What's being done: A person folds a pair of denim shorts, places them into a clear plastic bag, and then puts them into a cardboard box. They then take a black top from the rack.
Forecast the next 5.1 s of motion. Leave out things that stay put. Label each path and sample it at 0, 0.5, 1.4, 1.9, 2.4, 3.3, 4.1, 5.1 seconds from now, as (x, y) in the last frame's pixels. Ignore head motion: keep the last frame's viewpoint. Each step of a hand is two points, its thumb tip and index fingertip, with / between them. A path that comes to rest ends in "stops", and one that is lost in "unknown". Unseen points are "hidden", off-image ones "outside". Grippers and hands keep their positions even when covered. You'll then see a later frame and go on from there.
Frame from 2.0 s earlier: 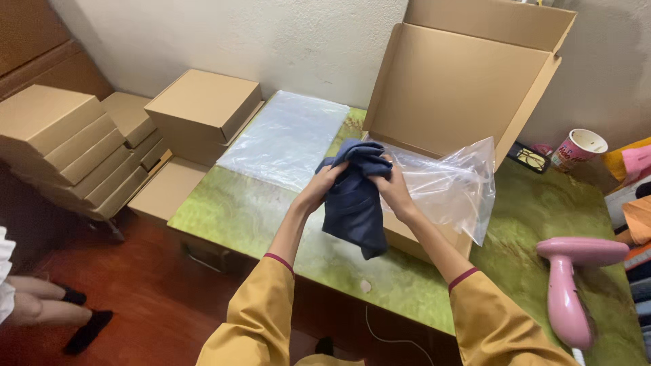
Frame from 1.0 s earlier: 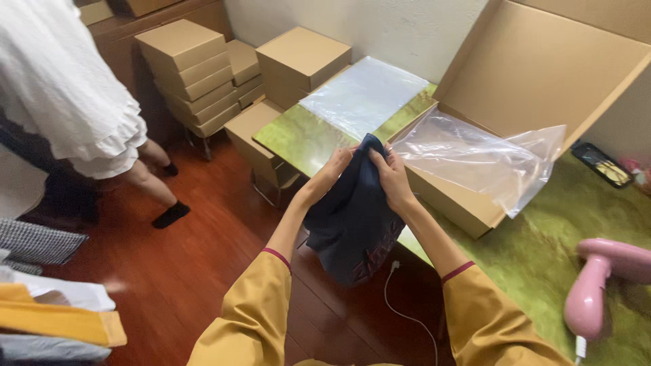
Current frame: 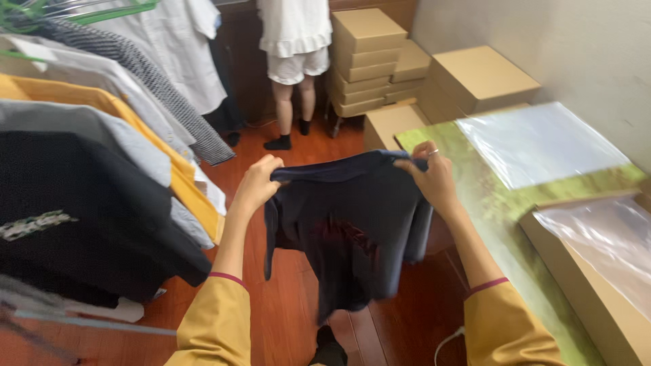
navy T-shirt with red logo: (348, 229) (301, 168) (267, 107) (245, 85) (199, 55) (173, 50) (213, 61) (214, 76)
green plastic hanger: hidden hidden hidden hidden hidden outside outside (159, 19)
left hand: (284, 182)/(285, 173) (242, 167)/(247, 149) (217, 104)/(208, 105) (186, 44)/(183, 48) (130, 32)/(125, 42) (113, 34)/(125, 36) (149, 27)/(160, 37) (141, 54)/(149, 58)
right hand: (396, 163)/(417, 154) (345, 120)/(349, 118) (283, 58)/(285, 55) (225, 33)/(227, 37) outside outside/(137, 8) (178, 7)/(175, 12) (168, 20)/(184, 27)

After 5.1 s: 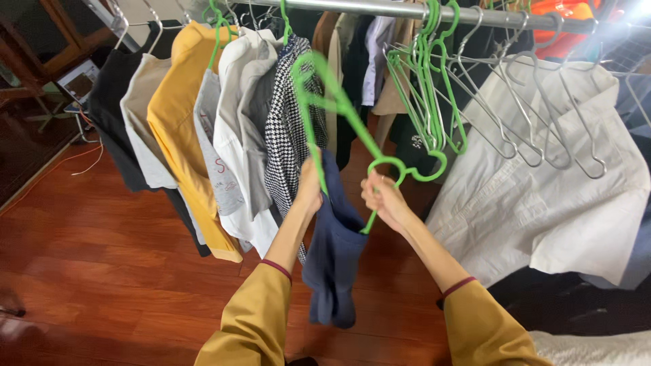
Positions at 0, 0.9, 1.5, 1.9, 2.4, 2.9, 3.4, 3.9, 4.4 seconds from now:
navy T-shirt with red logo: (334, 249) (335, 232) (298, 214) (241, 222) (246, 222) (333, 245) (377, 221) (319, 161) (300, 139)
green plastic hanger: (356, 158) (350, 160) (319, 150) (270, 170) (286, 178) (378, 181) (374, 140) (359, 62) (343, 51)
left hand: (317, 151)/(324, 161) (283, 206)/(284, 193) (215, 147)/(217, 153) (213, 161)/(220, 160) (242, 175)/(242, 180) (315, 173)/(316, 173) (352, 140)/(344, 137) (355, 100)/(356, 110) (343, 105)/(341, 110)
right hand: (369, 170)/(369, 195) (363, 154)/(373, 173) (334, 158)/(345, 176) (274, 175)/(288, 187) (282, 177)/(292, 190) (417, 194)/(422, 188) (399, 148)/(404, 157) (359, 87)/(360, 94) (338, 70)/(338, 74)

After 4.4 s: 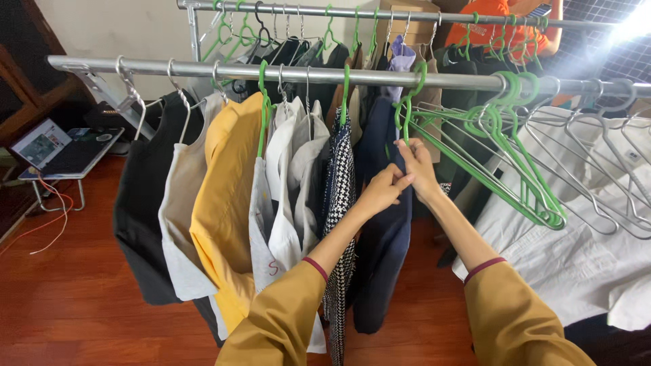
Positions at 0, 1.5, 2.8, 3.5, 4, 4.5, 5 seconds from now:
navy T-shirt with red logo: (384, 229) (341, 276) hidden hidden hidden hidden hidden
left hand: (411, 177)/(402, 180) outside unknown

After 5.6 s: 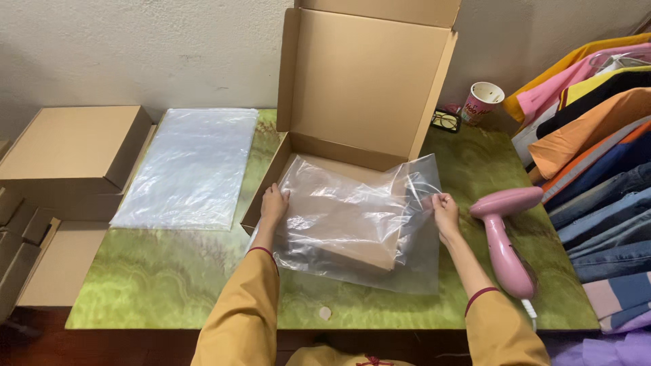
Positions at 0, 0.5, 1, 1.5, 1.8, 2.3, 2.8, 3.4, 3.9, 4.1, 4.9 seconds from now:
clear plastic bag: (351, 219) (357, 211) (357, 224) (354, 219) (352, 226) (351, 235) (285, 226) (205, 211) (202, 177) (205, 186) (199, 172)
left hand: (288, 192)/(274, 186) (273, 176)/(276, 181) (281, 164)/(276, 167) (276, 153)/(272, 153) (276, 154)/(271, 154) (271, 217)/(265, 217) (191, 215)/(189, 217) (131, 167)/(118, 162) (180, 179)/(167, 174) (173, 202)/(157, 199) (142, 200)/(139, 198)
right hand: (436, 196)/(433, 197) (455, 193)/(447, 196) (436, 188)/(442, 183) (454, 160)/(450, 165) (450, 163)/(447, 165) (432, 191)/(437, 189) (369, 188)/(374, 188) (270, 188)/(275, 194) (250, 194)/(252, 195) (247, 207)/(249, 208) (231, 227)/(230, 226)

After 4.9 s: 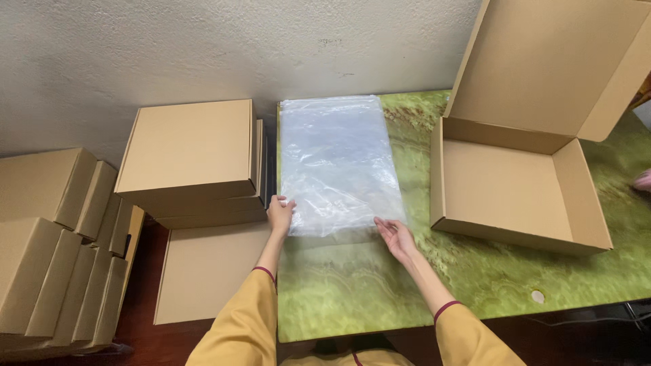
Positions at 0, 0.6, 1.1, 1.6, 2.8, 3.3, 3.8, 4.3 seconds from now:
brown cardboard mailer box: (514, 168) (514, 168) (514, 168) (517, 173) (544, 188) (522, 197) (519, 181) (511, 157)
left hand: (293, 202)/(285, 200) (319, 221)/(316, 206) (364, 183)/(364, 187) (462, 117)/(445, 115) (493, 188)/(467, 187) (465, 242)/(444, 239) (459, 223)/(433, 211) (454, 207)/(422, 194)
right hand: (388, 222)/(385, 221) (384, 216)/(386, 219) (442, 194)/(445, 191) (583, 183)/(592, 172) (634, 183)/(611, 174) (594, 235)/(589, 238) (591, 216)/(599, 193) (575, 196)/(591, 173)

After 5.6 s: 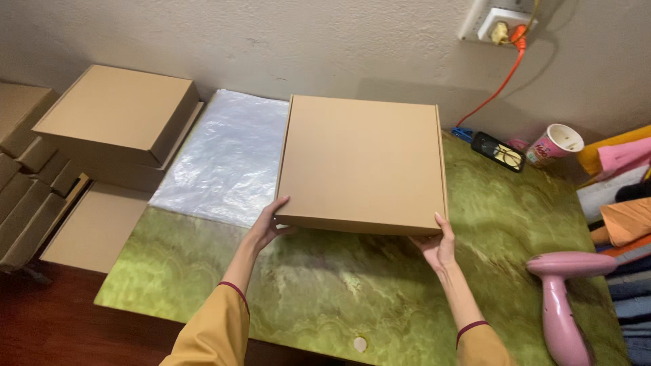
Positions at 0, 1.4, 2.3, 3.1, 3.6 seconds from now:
brown cardboard mailer box: (363, 163) (149, 105) (169, 98) stops
brown cardboard mailer box: (94, 228) (94, 228) (94, 228) (117, 230) (57, 223)
left hand: (289, 196)/(287, 198) (34, 102)/(51, 120) (23, 128)/(45, 135) (86, 228)/(96, 230) (12, 235)/(28, 234)
right hand: (440, 213)/(430, 215) (140, 113)/(174, 131) (134, 147)/(156, 150) (144, 246)/(166, 245) (89, 245)/(123, 241)

